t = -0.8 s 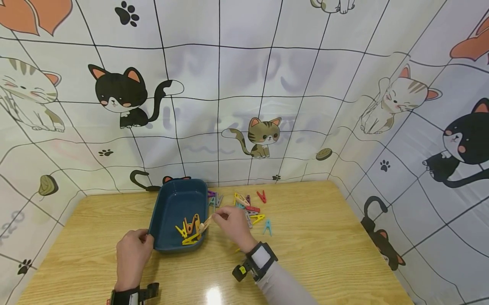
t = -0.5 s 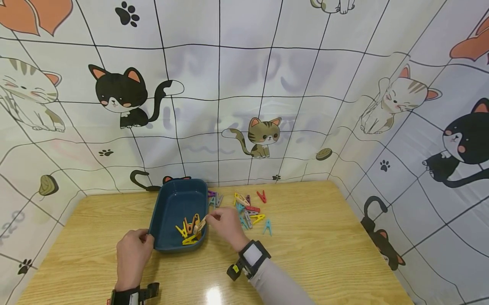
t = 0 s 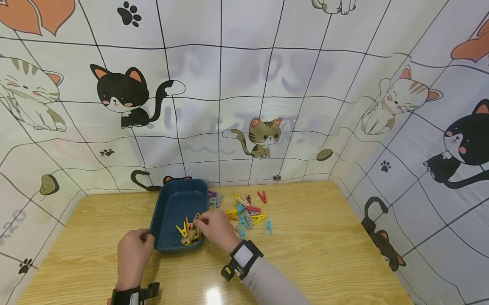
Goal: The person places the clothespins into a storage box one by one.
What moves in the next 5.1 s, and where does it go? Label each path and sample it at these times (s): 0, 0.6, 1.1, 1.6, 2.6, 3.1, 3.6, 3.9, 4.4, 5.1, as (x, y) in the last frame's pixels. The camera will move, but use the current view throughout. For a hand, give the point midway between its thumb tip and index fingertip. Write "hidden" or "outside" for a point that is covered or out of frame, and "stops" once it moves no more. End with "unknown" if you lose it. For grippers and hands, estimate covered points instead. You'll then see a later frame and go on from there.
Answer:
gray clothespin: hidden hidden (249, 256) (249, 256) (249, 256) (246, 257) (238, 243) (232, 236) (219, 225) (201, 227)
right hand: (198, 224) (213, 222) (229, 224) (240, 235) (248, 253) (249, 252) (242, 243) (234, 231) (223, 219) (206, 218)

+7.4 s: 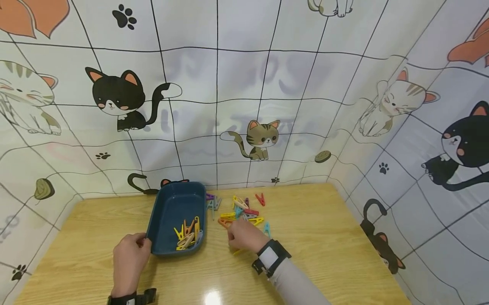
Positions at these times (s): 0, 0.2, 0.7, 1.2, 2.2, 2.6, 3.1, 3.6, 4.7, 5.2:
yellow clothespin: (238, 252) (238, 252) (238, 252) (236, 251) (225, 238) (217, 228) (206, 227) (195, 228) (175, 241) (175, 248)
right hand: (233, 245) (234, 246) (237, 246) (237, 245) (231, 230) (228, 224) (216, 221) (203, 224) (182, 235) (186, 231)

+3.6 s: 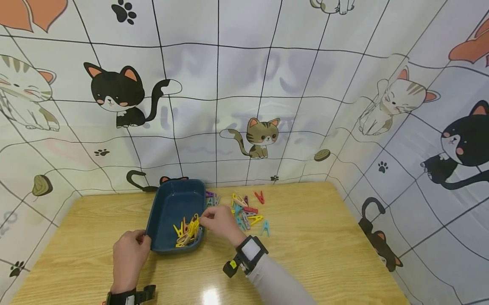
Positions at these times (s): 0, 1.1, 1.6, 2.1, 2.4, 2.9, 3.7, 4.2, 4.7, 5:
yellow clothespin: (194, 225) (175, 239) (174, 246) stops
right hand: (202, 221) (181, 232) (185, 229) (207, 216) (222, 215) (236, 217) (246, 228) stops

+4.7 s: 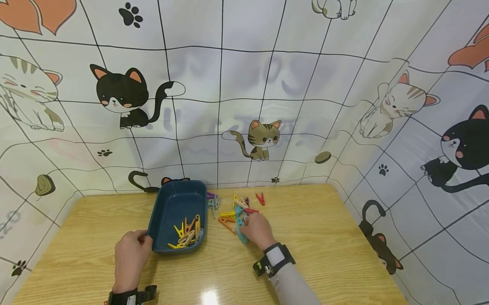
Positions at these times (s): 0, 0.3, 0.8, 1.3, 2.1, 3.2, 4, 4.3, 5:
light blue clothespin: (242, 236) (242, 234) (237, 230) (225, 226) (202, 226) (180, 233) stops
right hand: (248, 231) (249, 229) (246, 225) (232, 222) (210, 222) (189, 228) (211, 220) (222, 215) (236, 221)

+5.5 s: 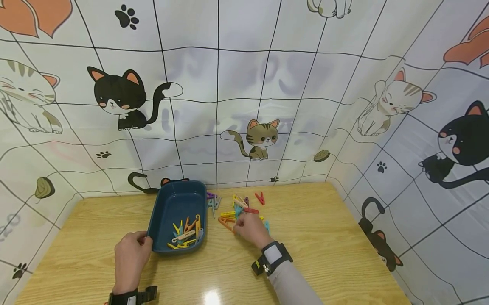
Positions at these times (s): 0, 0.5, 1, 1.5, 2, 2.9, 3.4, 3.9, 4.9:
orange clothespin: (226, 222) (226, 222) (227, 222) (227, 221) (226, 217) (204, 213) (188, 221) (176, 230) (174, 239)
right hand: (237, 230) (237, 234) (237, 233) (237, 231) (234, 226) (216, 224) (201, 230) (189, 237) (186, 238)

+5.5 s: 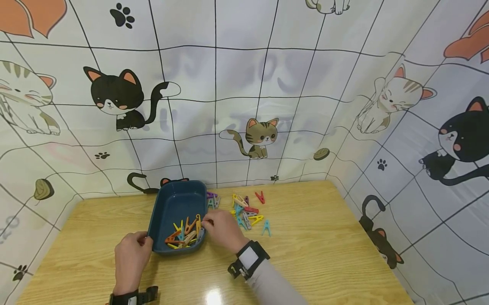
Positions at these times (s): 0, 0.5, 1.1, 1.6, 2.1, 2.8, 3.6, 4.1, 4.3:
light blue clothespin: (241, 222) (241, 222) (241, 222) (241, 222) (240, 221) (239, 220) (223, 215) (206, 211) (202, 211)
right hand: (206, 225) (228, 220) (239, 225) (242, 229) (243, 231) (244, 231) (229, 224) (214, 220) (209, 220)

